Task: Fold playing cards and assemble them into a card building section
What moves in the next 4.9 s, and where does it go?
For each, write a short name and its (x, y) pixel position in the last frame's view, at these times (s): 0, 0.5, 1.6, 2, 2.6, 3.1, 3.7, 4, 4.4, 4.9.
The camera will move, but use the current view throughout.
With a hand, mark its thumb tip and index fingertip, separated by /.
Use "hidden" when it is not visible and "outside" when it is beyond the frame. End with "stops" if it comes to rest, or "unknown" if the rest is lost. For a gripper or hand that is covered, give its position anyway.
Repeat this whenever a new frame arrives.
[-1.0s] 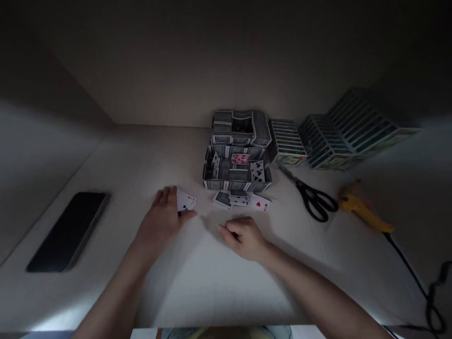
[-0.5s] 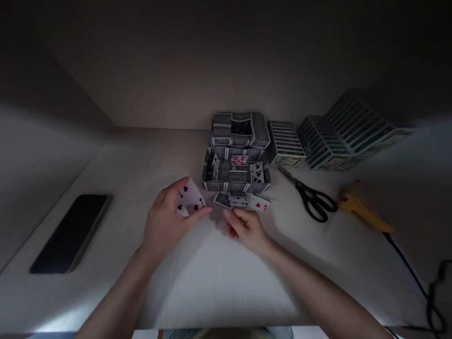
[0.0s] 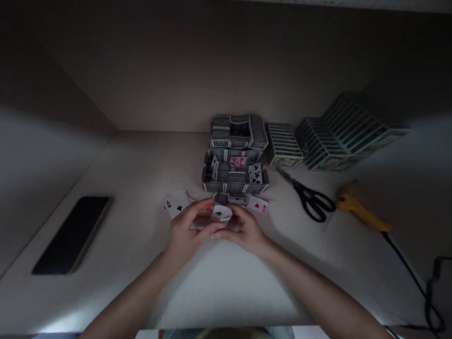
playing card (black clubs, patterned back): (221, 213) (225, 220) (223, 220) (222, 222) (215, 229) (220, 229) (223, 218) stops
left hand: (219, 222)/(212, 201) (225, 226)/(222, 208) (223, 217)/(219, 212) (219, 214)/(216, 214) (213, 212)/(220, 216) (220, 220)/(222, 216) (221, 215)/(221, 212) (221, 213)/(220, 216) stops
right hand: (216, 236)/(219, 212) (220, 232)/(220, 210) (226, 215)/(229, 215) (224, 216)/(229, 221) (218, 229)/(221, 229) (216, 238)/(219, 228) (222, 219)/(228, 223) (224, 218)/(225, 223) (223, 216)/(224, 223) (224, 216)/(227, 225)

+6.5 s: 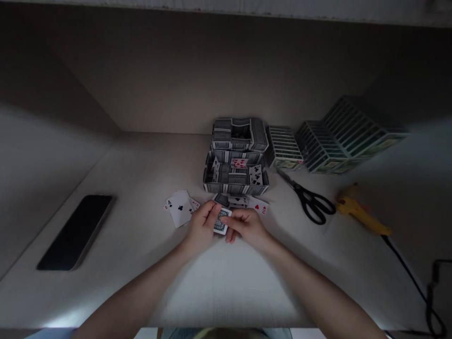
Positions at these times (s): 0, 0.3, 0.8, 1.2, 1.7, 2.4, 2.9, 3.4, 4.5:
playing card (black clubs, patterned back): (222, 220) (225, 219) (234, 198) (233, 203) (227, 201) (238, 193) (245, 185) (239, 190) (238, 186)
open tray made of playing cards: (236, 175) (236, 175) (236, 175) (236, 175) (229, 174) (187, 171) stops
left hand: (220, 207)/(217, 220) (223, 204)/(220, 216) (231, 184)/(231, 194) (231, 192)/(232, 198) (197, 176)/(196, 180) (218, 183)/(214, 190) (235, 185)/(235, 199) (236, 188)/(233, 200) (236, 190)/(237, 195)
right hand: (222, 220)/(226, 229) (225, 215)/(231, 226) (234, 194)/(238, 202) (233, 198)/(234, 209) (232, 199)/(233, 211) (242, 191)/(243, 202) (250, 185)/(249, 195) (245, 188)/(244, 196) (244, 191)/(242, 191)

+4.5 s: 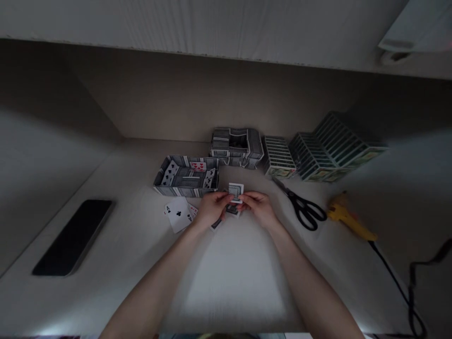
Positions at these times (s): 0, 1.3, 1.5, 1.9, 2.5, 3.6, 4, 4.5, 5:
left hand: (234, 196)/(234, 201) (235, 199)/(236, 202) (235, 199)/(236, 203) (235, 198)/(237, 205) (236, 198)/(236, 209) (239, 200)/(235, 214) (237, 199)/(234, 213) (234, 197)/(234, 210) (239, 201)/(233, 215)
right hand: (241, 197)/(239, 197) (239, 200)/(237, 201) (238, 201)/(237, 202) (237, 200)/(238, 203) (240, 199)/(239, 202) (242, 196)/(242, 205) stops

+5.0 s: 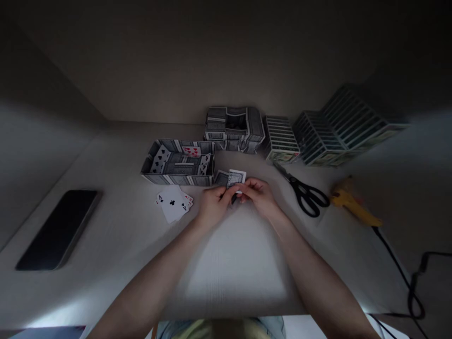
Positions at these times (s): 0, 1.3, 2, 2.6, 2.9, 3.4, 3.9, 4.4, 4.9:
playing card (black clubs, patterned back): (236, 181) (232, 187) (232, 191) (232, 194) (233, 191) (233, 195) (232, 192) (233, 195) (237, 193)
left hand: (236, 188)/(230, 204) (232, 187)/(230, 205) (234, 188)/(228, 207) (230, 188)/(229, 211) (229, 184)/(225, 198) (227, 186)/(225, 201) (227, 182)/(223, 195) (227, 182)/(225, 195) (230, 181)/(229, 195)
right hand: (238, 185)/(242, 192) (234, 191)/(240, 197) (236, 193)/(241, 199) (234, 194)/(241, 201) (235, 191)/(241, 197) (235, 190)/(241, 199) (234, 188)/(243, 199) (234, 191)/(241, 200) (243, 190)/(240, 195)

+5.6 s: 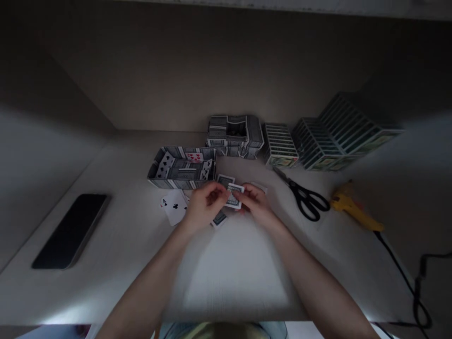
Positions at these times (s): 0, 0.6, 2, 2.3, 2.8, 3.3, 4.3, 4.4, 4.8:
playing card (black clubs, patterned back): (234, 196) (219, 195) (219, 195) (219, 195) (219, 195) hidden hidden hidden hidden
two of clubs playing card: (174, 206) (181, 209) (182, 216) (187, 215) (208, 207) (235, 196) (232, 186) (234, 187) (236, 194)
left hand: (228, 193)/(226, 195) (187, 217)/(182, 196) (186, 218)/(187, 197) (187, 227)/(190, 196) unknown
right hand: (235, 193)/(238, 197) (238, 186)/(236, 186) (238, 185)/(236, 192) (238, 185)/(236, 192) (238, 184)/(235, 191) (248, 186)/(236, 186) (236, 211)/(233, 180) (235, 208)/(233, 182) (235, 202)/(232, 189)

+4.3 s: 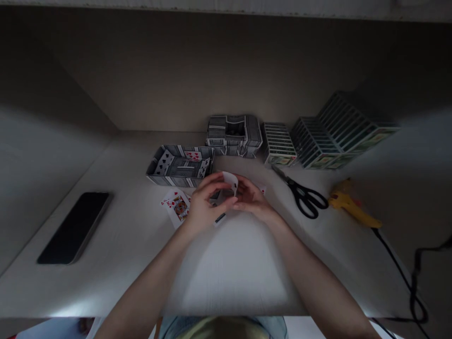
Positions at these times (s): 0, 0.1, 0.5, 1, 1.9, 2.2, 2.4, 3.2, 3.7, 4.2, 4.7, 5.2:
two of clubs playing card: (230, 184) (232, 185) (235, 191) (237, 188) (227, 184) (227, 187) (228, 190) (227, 193) stops
left hand: (232, 199)/(230, 189) (232, 198)/(230, 188) (231, 195)/(224, 179) (235, 198)/(231, 189) (225, 191)/(222, 175) (227, 190)/(222, 174) (230, 189)/(226, 179) (226, 191)/(227, 182) (226, 191)/(224, 187) stops
right hand: (234, 208)/(231, 178) (233, 205)/(232, 180) (233, 200)/(231, 187) (237, 191)/(241, 189) (237, 190)/(234, 175) (233, 195)/(234, 188) (232, 197)/(233, 190) (230, 192)/(234, 197) (230, 192)/(232, 196) (230, 192)/(229, 197) (230, 192)/(231, 200) (231, 193)/(234, 202)

